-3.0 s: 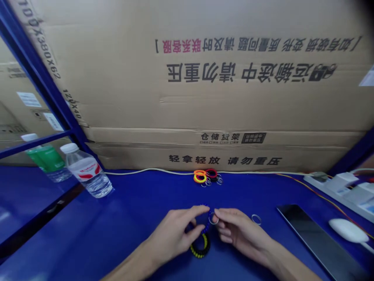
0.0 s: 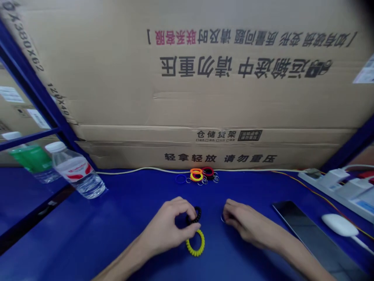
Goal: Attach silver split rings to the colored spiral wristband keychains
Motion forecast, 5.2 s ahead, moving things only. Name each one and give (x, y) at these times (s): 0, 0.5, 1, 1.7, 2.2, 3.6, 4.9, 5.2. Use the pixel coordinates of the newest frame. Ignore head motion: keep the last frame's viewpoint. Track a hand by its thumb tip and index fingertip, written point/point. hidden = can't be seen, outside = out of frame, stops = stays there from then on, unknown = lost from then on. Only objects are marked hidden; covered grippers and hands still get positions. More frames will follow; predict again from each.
black spiral wristband: (194, 215) (185, 214) (193, 214) (192, 208) (190, 212) (197, 216) stops
silver split ring: (223, 218) (213, 218) (206, 220) (205, 216) (211, 211) (207, 214) stops
left hand: (198, 225)/(194, 224) (195, 212)/(202, 213) (201, 222)/(206, 222) (200, 219)/(206, 218) (197, 217)/(210, 211) (199, 218)/(201, 210) (199, 220)/(200, 210) (199, 222)/(204, 212)
right hand: (232, 220)/(229, 225) (218, 217)/(219, 223) (212, 220)/(212, 225) (209, 210)/(211, 220) (213, 206)/(215, 215) (208, 216)/(208, 220) (209, 216)/(208, 223) (210, 212)/(209, 222)

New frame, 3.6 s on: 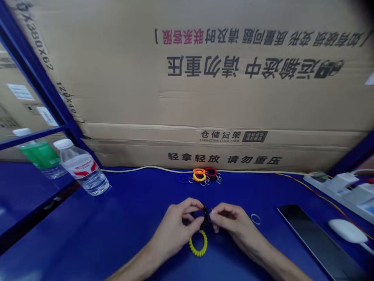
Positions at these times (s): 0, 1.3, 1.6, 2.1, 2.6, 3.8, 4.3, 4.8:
black spiral wristband: (200, 215) (200, 216) (200, 216) (200, 215) (201, 214) (195, 200) (186, 176) (185, 177)
silver split ring: (211, 215) (210, 216) (211, 216) (211, 218) (214, 216) (205, 207) (191, 181) (191, 181)
left hand: (203, 218)/(204, 210) (203, 220)/(204, 210) (203, 222)/(207, 212) (203, 222)/(207, 212) (204, 223)/(207, 211) (195, 209)/(201, 207) (186, 182)/(189, 180) (204, 261)/(209, 260)
right hand: (212, 216)/(212, 220) (213, 217)/(212, 223) (214, 213)/(213, 222) (214, 215)/(211, 222) (216, 212)/(215, 218) (215, 210)/(214, 220) (214, 217)/(214, 228) (237, 202)/(240, 211)

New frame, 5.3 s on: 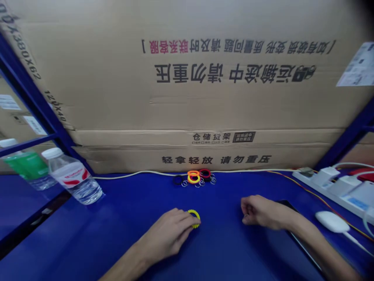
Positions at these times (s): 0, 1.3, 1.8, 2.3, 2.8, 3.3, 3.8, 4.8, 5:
yellow spiral wristband: (193, 219) (195, 221) (195, 220) (195, 221) (194, 220) (195, 221) (194, 221) (180, 179) (180, 179)
silver split ring: (245, 218) (206, 217) (206, 215) (205, 214) (204, 215) (205, 214) (204, 215) (184, 184) (185, 183)
left hand: (191, 230)/(203, 227) (198, 227)/(202, 222) (198, 227)/(203, 222) (197, 227)/(201, 220) (197, 226)/(198, 214) (197, 226)/(197, 208) (197, 226)/(197, 206) (181, 184)/(183, 183) (185, 195)/(190, 194)
right hand: (248, 222)/(248, 220) (208, 213)/(209, 220) (209, 215)/(209, 220) (209, 215)/(207, 221) (208, 215)/(207, 219) (208, 216)/(208, 221) (208, 215)/(207, 219) (205, 218)/(207, 228) (209, 211)/(210, 220)

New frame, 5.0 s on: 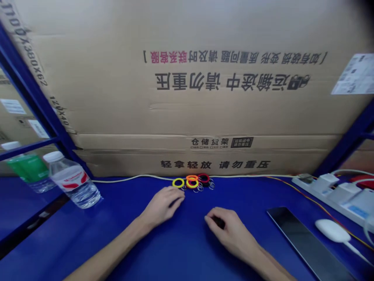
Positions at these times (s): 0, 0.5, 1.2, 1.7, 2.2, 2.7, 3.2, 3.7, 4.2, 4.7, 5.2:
yellow spiral wristband: (178, 183) (178, 183) (178, 183) (178, 183) (178, 182) (188, 214) (193, 224) (192, 226) (193, 229) (194, 229) (179, 214)
silver split ring: (183, 188) (183, 188) (183, 188) (183, 188) (183, 188) (197, 220) (205, 223) (204, 226) (205, 229) (229, 230) (232, 225)
left hand: (183, 200)/(187, 199) (188, 250)/(195, 212) (188, 251)/(194, 212) unknown
right hand: (207, 217)/(207, 226) (205, 233)/(199, 205) unknown

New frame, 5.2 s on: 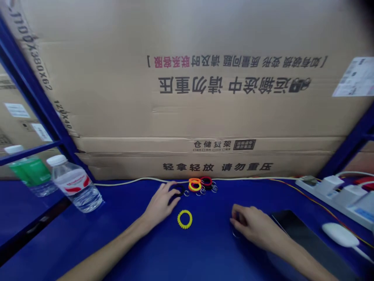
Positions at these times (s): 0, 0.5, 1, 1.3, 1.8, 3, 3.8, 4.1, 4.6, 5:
blue spiral wristband: (179, 190) (179, 190) (179, 190) (179, 190) (179, 190) (179, 190) (180, 196) (178, 200) (208, 230) (205, 234)
black spiral wristband: (178, 190) (199, 223) (202, 232) (201, 236) (201, 239) (194, 227) (184, 221) stops
silver split ring: hidden (187, 199) (187, 199) (187, 199) (187, 199) (187, 199) (187, 199) (187, 198) (217, 231) (219, 229)
silver split ring: (186, 193) (209, 229) (214, 235) (214, 239) (214, 240) (237, 220) (242, 221) stops
left hand: (179, 197)/(181, 194) (201, 236)/(205, 232) (201, 245)/(208, 243) (202, 249)/(208, 247) (202, 251)/(209, 248) (196, 239)/(200, 235) (180, 198)/(183, 196) (181, 201)/(183, 201) (206, 245)/(211, 247) (208, 251)/(211, 250)
right hand: (235, 220)/(236, 223) (216, 236)/(208, 229) (213, 227)/(211, 231) (216, 238)/(214, 247) (217, 238)/(214, 245) (238, 219)/(239, 220) (246, 224)/(240, 218) (239, 214)/(238, 213) (218, 233)/(212, 235) unknown

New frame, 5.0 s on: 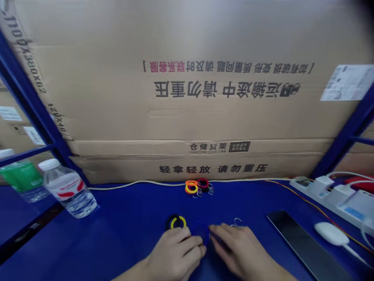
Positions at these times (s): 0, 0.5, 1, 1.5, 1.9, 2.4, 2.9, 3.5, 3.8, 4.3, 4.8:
blue spiral wristband: (199, 237) (207, 256) (171, 222) (180, 220) stops
orange spiral wristband: (192, 183) (192, 183) (192, 183) (192, 183) (193, 184) (196, 211) (196, 244) (196, 249) (198, 246) (202, 249) (197, 270)
silver split ring: (215, 232) (218, 229) (238, 258) (241, 253) (241, 253) hidden hidden hidden hidden hidden hidden
silver split ring: hidden hidden hidden hidden hidden (209, 214) (207, 249) (207, 245) (210, 245) (213, 241) (227, 234)
left hand: (203, 254)/(206, 253) (209, 276)/(210, 277) (175, 227)/(178, 224) (180, 232)/(186, 227) (195, 192)/(197, 189) (198, 219)/(200, 217) (195, 256)/(199, 256) (196, 257)/(199, 260) (198, 259)/(203, 259) (203, 263)/(203, 272) outside

